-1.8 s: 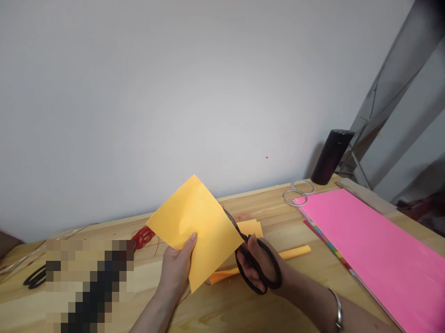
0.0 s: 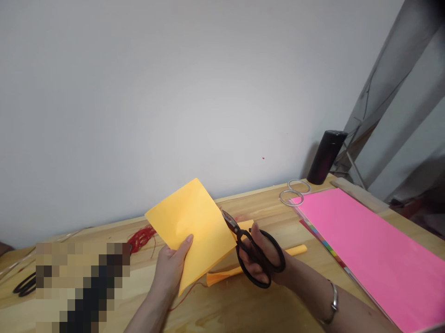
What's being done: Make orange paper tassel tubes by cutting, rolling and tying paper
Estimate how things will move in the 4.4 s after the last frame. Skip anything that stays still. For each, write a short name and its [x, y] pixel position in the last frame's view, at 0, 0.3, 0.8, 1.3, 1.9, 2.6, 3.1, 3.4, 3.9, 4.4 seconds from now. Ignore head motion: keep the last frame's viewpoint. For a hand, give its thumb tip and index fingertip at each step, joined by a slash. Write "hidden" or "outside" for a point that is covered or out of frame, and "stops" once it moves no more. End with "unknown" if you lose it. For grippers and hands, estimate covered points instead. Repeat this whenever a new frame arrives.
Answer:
left hand: [193, 236]/[189, 226] [194, 236]/[190, 226] [194, 236]/[191, 227] [194, 236]/[191, 227] [194, 236]/[191, 228] [195, 237]/[195, 232] stops

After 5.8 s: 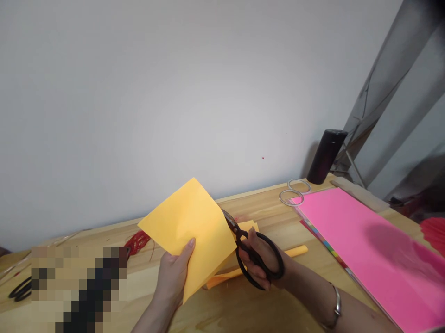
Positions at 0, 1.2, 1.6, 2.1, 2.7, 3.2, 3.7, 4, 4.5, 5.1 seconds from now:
left hand: [195, 239]/[192, 231] [198, 240]/[197, 234] [197, 241]/[196, 236] [198, 240]/[197, 235] [198, 240]/[198, 235] stops

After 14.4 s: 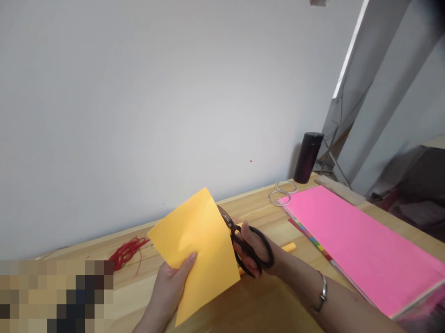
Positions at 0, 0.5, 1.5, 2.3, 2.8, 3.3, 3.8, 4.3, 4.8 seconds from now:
folded orange paper sheet: [196, 252] [195, 251] [200, 253] [199, 254] [200, 254] [202, 257] [201, 257] [200, 256] [203, 259]
left hand: [196, 253]/[197, 248] [196, 252]/[196, 247] [200, 254]/[200, 250] [200, 255]/[200, 247] [201, 256]/[202, 249] [203, 257]/[202, 252] stops

